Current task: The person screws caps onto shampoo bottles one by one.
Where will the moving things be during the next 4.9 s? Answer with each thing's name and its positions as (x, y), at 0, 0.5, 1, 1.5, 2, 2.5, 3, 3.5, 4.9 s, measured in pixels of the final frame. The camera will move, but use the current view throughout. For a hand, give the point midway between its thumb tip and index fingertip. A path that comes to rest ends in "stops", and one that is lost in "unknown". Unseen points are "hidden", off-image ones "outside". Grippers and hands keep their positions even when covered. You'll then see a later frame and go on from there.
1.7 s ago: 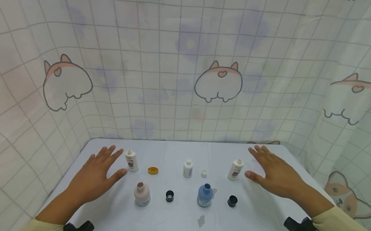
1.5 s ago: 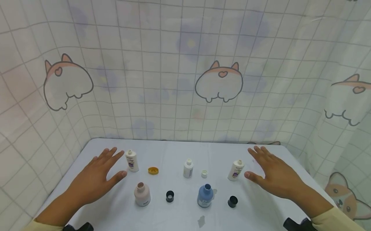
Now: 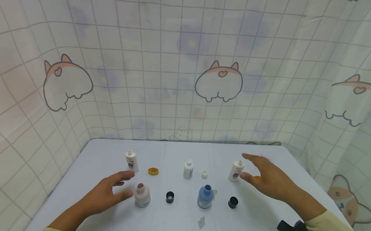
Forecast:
left hand: (136, 181) (140, 187) (144, 188) (145, 190) stops
right hand: (240, 163) (238, 165) (237, 167) (235, 170) (229, 171) (226, 172) (220, 174) (216, 175) (199, 179)

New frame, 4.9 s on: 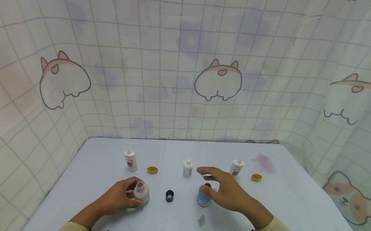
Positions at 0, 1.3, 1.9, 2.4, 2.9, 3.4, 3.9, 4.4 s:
right hand: (199, 178) (177, 190) (173, 192) (171, 192) (169, 191) (167, 191) stops

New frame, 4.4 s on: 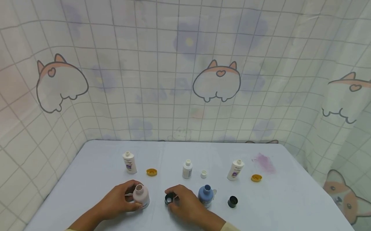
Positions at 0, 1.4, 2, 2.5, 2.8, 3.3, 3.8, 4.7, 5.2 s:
pink shampoo bottle: (141, 197) (141, 196) (146, 200) (155, 205) (160, 207) (169, 209) (176, 211) (187, 214) (188, 215)
black screw cap: (169, 198) (169, 190) (173, 195) (178, 200) (182, 203) (189, 203) (195, 206) (201, 206) (201, 206)
left hand: (144, 193) (144, 193) (148, 195) (157, 199) (162, 202) (171, 204) (177, 205) (189, 211) (190, 211)
right hand: (167, 196) (166, 189) (170, 194) (175, 198) (179, 200) (186, 200) (192, 203) (198, 202) (198, 203)

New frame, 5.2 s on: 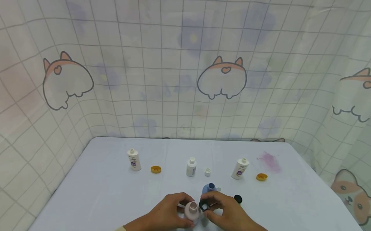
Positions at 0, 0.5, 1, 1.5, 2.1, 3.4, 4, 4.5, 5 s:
black screw cap: (204, 205) (203, 206) (202, 205) (203, 204) (199, 202) (194, 203) stops
right hand: (201, 201) (200, 202) (200, 203) (199, 201) (195, 199) (189, 200) (189, 201) (190, 202) (194, 202)

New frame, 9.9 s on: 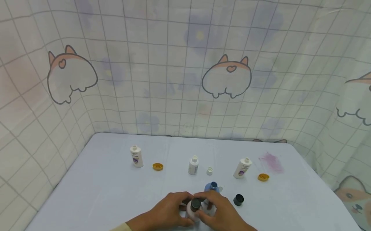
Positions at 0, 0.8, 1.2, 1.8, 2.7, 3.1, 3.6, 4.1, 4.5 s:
pink shampoo bottle: (194, 211) (193, 211) (193, 211) (193, 211) (194, 211) (194, 210) (190, 208) (181, 201) (174, 197)
black screw cap: (196, 203) (196, 204) (196, 203) (196, 203) (195, 204) (196, 203) (190, 201) (181, 194) (174, 189)
left hand: (195, 208) (195, 208) (196, 207) (196, 207) (196, 208) (196, 206) (192, 205) (183, 198) (176, 193)

